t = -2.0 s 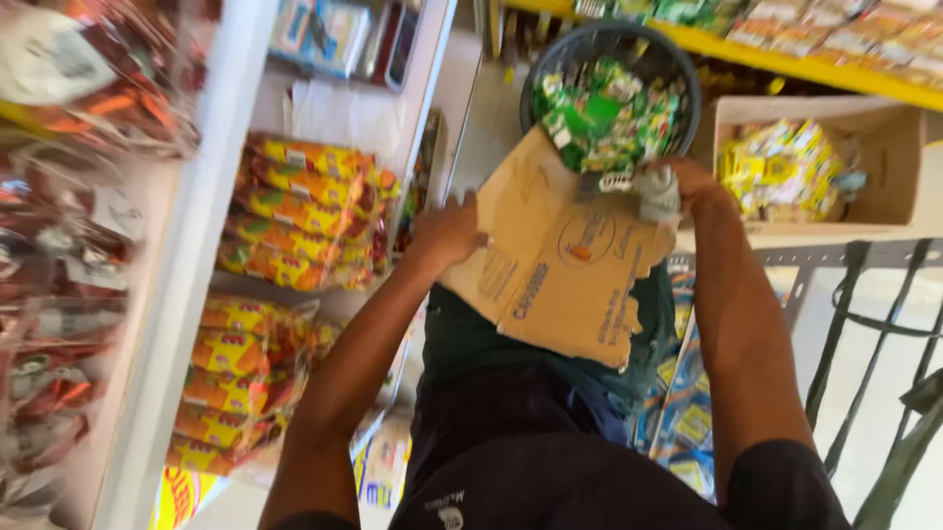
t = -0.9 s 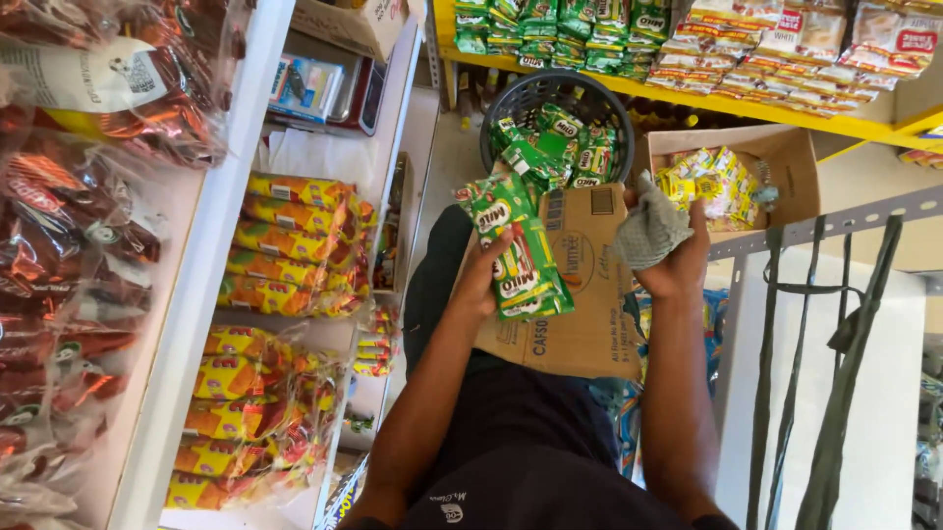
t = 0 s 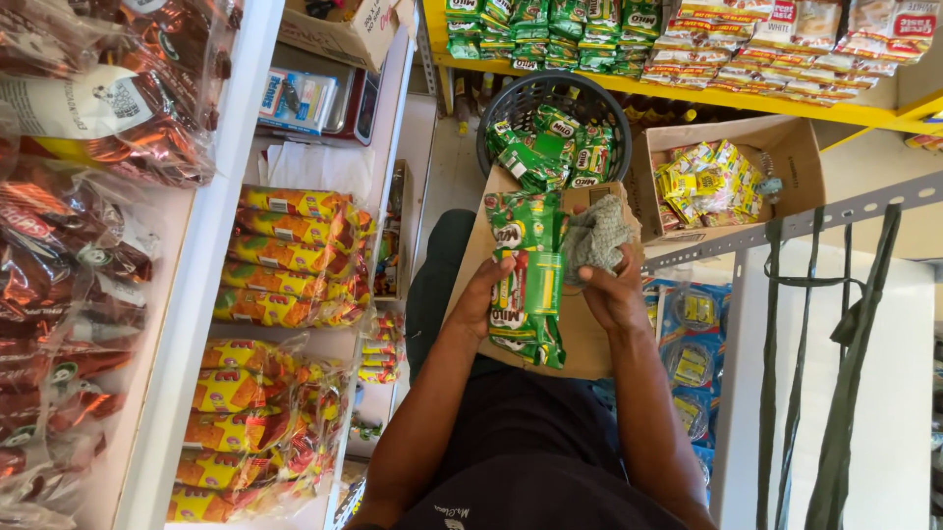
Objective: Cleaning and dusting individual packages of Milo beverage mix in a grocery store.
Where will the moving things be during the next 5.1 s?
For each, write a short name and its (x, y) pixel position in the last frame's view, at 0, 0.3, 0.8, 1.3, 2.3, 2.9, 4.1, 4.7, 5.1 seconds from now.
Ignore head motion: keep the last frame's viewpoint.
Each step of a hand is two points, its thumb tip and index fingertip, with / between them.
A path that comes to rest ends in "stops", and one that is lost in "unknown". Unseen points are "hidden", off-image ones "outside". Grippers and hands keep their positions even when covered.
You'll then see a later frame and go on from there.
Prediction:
green Milo sachet bundle: (526, 277) (499, 267) (474, 282) (472, 276) (506, 282) (430, 284) (437, 270) (476, 248) (476, 274)
grey cleaning cloth: (598, 237) (556, 233) (543, 236) (528, 258) (568, 238) (528, 242) (489, 276) (518, 169) (534, 243)
left hand: (509, 264)/(521, 260) (472, 259)/(487, 247) (453, 276)/(476, 244) (449, 272)/(468, 242) (487, 278)/(505, 261) (414, 287)/(430, 258) (437, 251)/(442, 260) (433, 223)/(497, 193) (437, 241)/(489, 240)
right hand: (575, 267)/(593, 222) (592, 251)/(608, 215) (576, 214)/(574, 211) (555, 250)/(567, 239) (574, 205)/(559, 195) (563, 276)/(551, 270) (515, 282)/(512, 270) (554, 198)/(544, 185) (562, 231)/(567, 195)

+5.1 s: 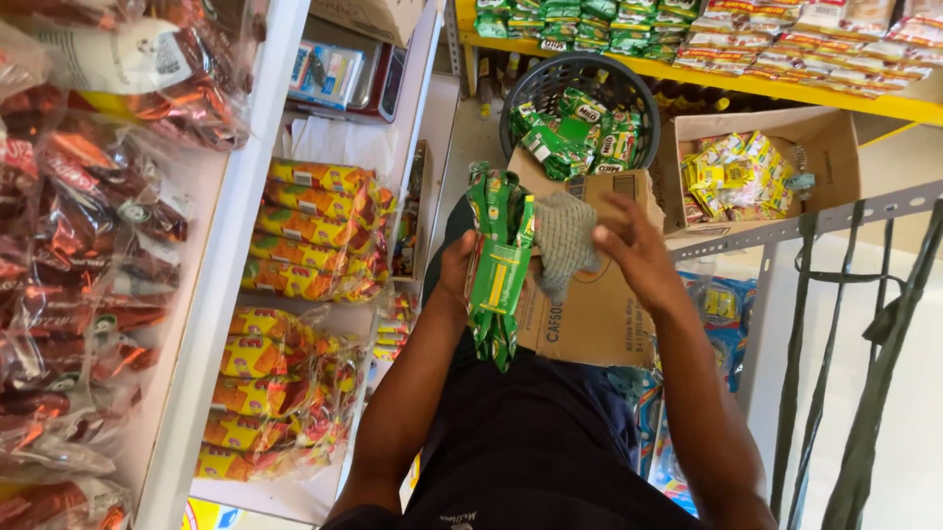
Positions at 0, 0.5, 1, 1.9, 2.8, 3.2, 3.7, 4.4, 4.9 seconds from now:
green Milo sachet bundle: (500, 265) (513, 276) (523, 270) (532, 238) (521, 230) (521, 218) (533, 246) (537, 260) (531, 269)
grey cleaning cloth: (564, 240) (589, 237) (578, 273) (564, 256) (604, 262) (599, 252) (606, 279) (595, 253) (588, 263)
left hand: (463, 227)/(517, 231) (490, 252)/(517, 255) (503, 241)/(524, 249) (523, 223)/(527, 227) (497, 209)/(508, 200) (483, 194)/(507, 185) (492, 206)/(514, 206) (500, 250)/(489, 233) (487, 245)/(479, 242)
right hand: (597, 231)/(605, 194) (581, 243)/(618, 175) (558, 292)/(569, 232) (529, 311)/(529, 271) (594, 281)/(600, 248) (566, 262)/(577, 250) (575, 290)/(586, 282) (573, 279)/(584, 264) (569, 286)/(579, 276)

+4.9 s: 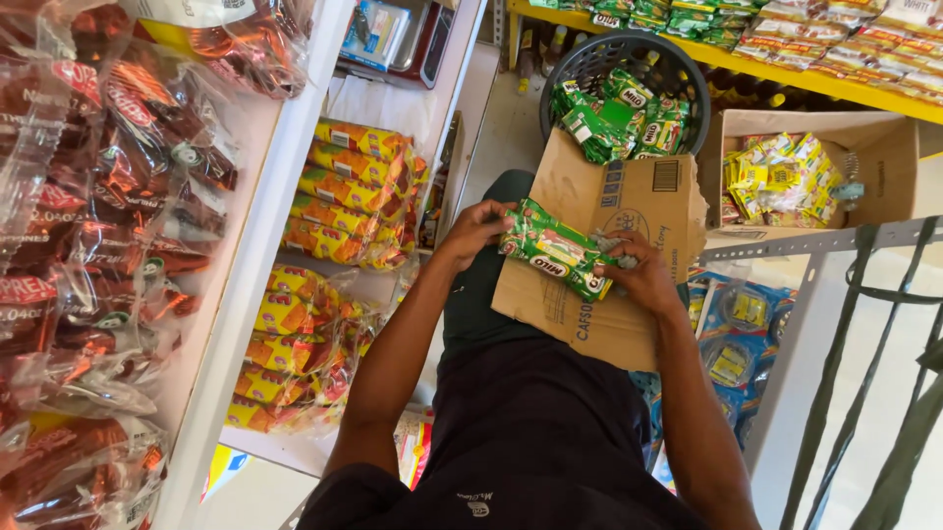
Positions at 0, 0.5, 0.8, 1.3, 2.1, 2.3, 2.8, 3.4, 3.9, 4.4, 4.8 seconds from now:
green Milo sachet bundle: (557, 250) (552, 255) (549, 260) (550, 257) (548, 255) (549, 254) (568, 237) (572, 238) (577, 226) (551, 208) (579, 240)
grey cleaning cloth: (617, 249) (605, 252) (602, 246) (605, 245) (605, 246) (609, 243) hidden hidden hidden (656, 264) (673, 227)
left hand: (514, 222)/(506, 219) (528, 237)/(531, 202) (530, 252)/(520, 233) (519, 267)/(522, 221) (522, 234)/(515, 219) (522, 227)/(519, 208) (528, 218)/(528, 176) (537, 197)/(529, 201) (490, 163)/(506, 169) (554, 201)/(545, 195) (591, 237)/(573, 226)
right hand: (595, 271)/(606, 262) (585, 272)/(593, 259) (588, 259)/(597, 256) (590, 255)/(599, 252) (588, 261)/(597, 257) (591, 255)/(603, 252) (603, 255)/(603, 246) (627, 235)/(619, 248) (633, 232)/(630, 247) (663, 256)/(661, 221) (718, 221)/(692, 194)

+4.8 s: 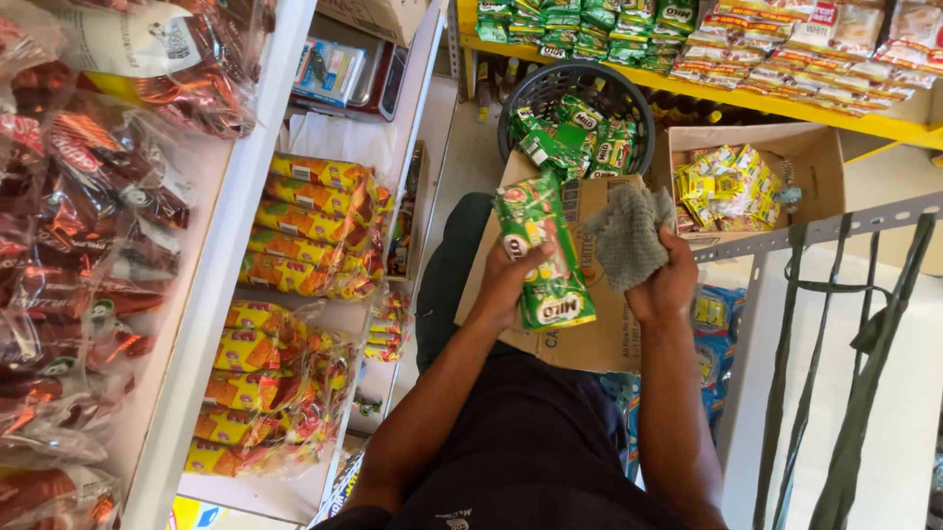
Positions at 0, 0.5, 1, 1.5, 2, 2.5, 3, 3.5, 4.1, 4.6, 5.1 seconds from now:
green Milo sachet bundle: (542, 252) (555, 260) (546, 269) (537, 267) (543, 276) (535, 267) (541, 263) (539, 273) (543, 284) stops
grey cleaning cloth: (631, 234) (605, 248) (632, 238) (619, 254) (633, 236) (569, 256) (529, 285) (533, 268) (585, 236) (566, 247) (570, 236)
left hand: (553, 248)/(537, 238) (569, 258)/(547, 246) (551, 258)/(538, 260) (543, 257)/(530, 257) (550, 262)/(538, 265) (535, 244)/(531, 254) (518, 232)/(535, 245) (516, 238)/(536, 252) (532, 247)/(552, 265) stops
right hand: (670, 226)/(645, 203) (578, 265)/(595, 240) (665, 262)/(664, 223) (634, 252)/(641, 229) (644, 234)/(661, 229) (557, 283)/(571, 250) (557, 312)/(522, 309) (568, 288)/(528, 283) (599, 269)/(598, 226) (592, 289)/(539, 255) (586, 282)/(558, 240)

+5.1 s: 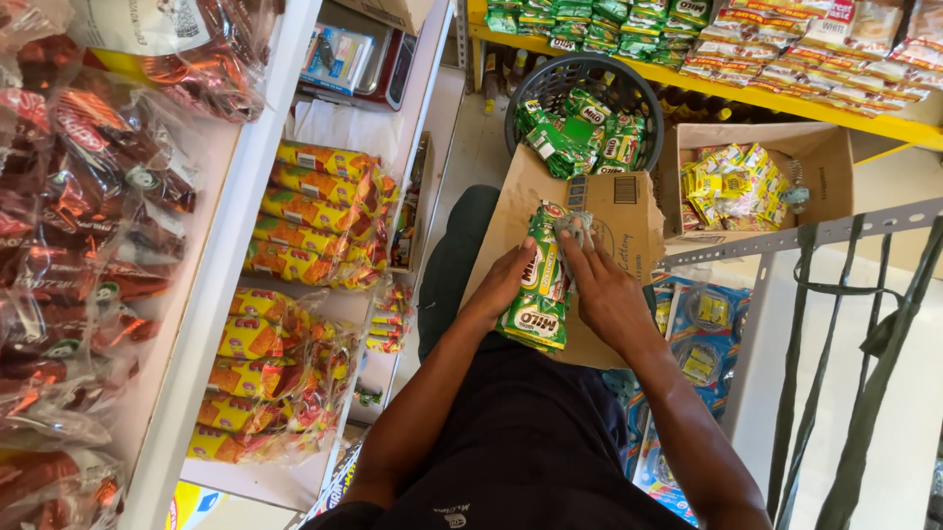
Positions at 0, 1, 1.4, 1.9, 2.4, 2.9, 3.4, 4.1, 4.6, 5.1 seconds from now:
green Milo sachet bundle: (541, 277) (525, 281) (531, 276) (524, 274) (519, 279) (527, 274) (529, 251) (544, 270) (538, 270) (527, 292)
grey cleaning cloth: (575, 228) (549, 245) (534, 268) (553, 240) (561, 239) (607, 237) (558, 274) (590, 254) (590, 265) (584, 258)
left hand: (537, 237)/(549, 258) (541, 252)/(528, 263) (536, 305)/(531, 250) (524, 305)/(530, 236) (501, 235)/(528, 253) (499, 238)/(527, 251) (515, 226)/(528, 228) (517, 240)/(532, 251) (514, 234)/(528, 244) (499, 258)/(519, 272)
right hand: (589, 275)/(562, 232) (573, 288)/(533, 247) (571, 296)/(520, 275) (586, 266)/(543, 246) (589, 267)/(547, 256) (624, 260)/(605, 218) (559, 309)/(551, 276) (595, 263)/(613, 231) (597, 277)/(602, 269) (595, 252)/(587, 249)

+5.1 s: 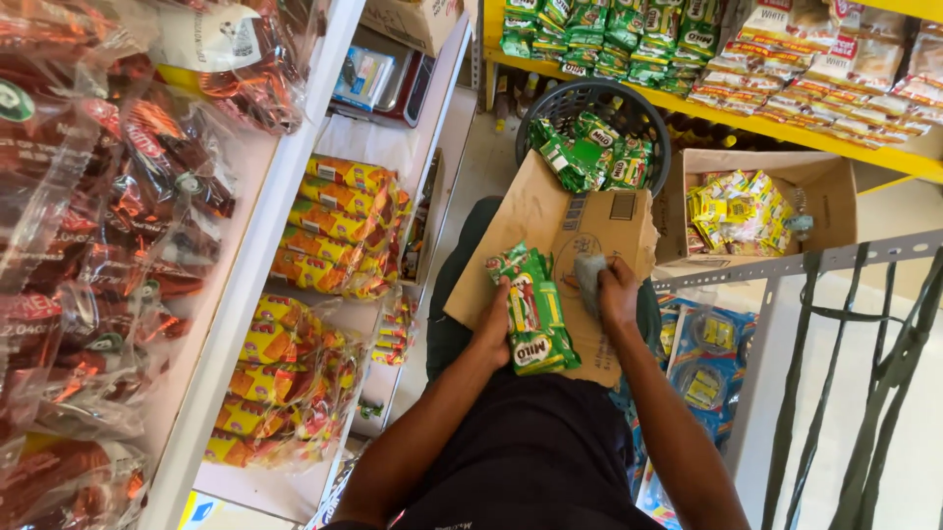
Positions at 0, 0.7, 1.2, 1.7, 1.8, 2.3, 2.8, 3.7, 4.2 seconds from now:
green Milo sachet bundle: (533, 309) (549, 309) (545, 307) (551, 305) (553, 299) (563, 306) (556, 315) (563, 319) (552, 332)
grey cleaning cloth: (591, 278) (600, 258) (601, 265) (595, 274) (573, 298) (603, 291) (603, 286) (613, 309) (612, 334)
left hand: (507, 276)/(526, 290) (529, 262)/(548, 275) (529, 267)/(557, 285) (541, 262)/(558, 279) (540, 256)/(559, 274) (537, 261)/(559, 272) (515, 258)/(561, 277) (554, 275)/(563, 256) (569, 334)/(574, 269)
right hand: (602, 273)/(594, 270) (606, 258)/(617, 245) (616, 248)/(609, 245) (593, 275)/(609, 266) (569, 306)/(588, 291) (619, 263)/(602, 276) (623, 265)/(616, 274) (595, 310)/(598, 259) (602, 317)/(597, 311)

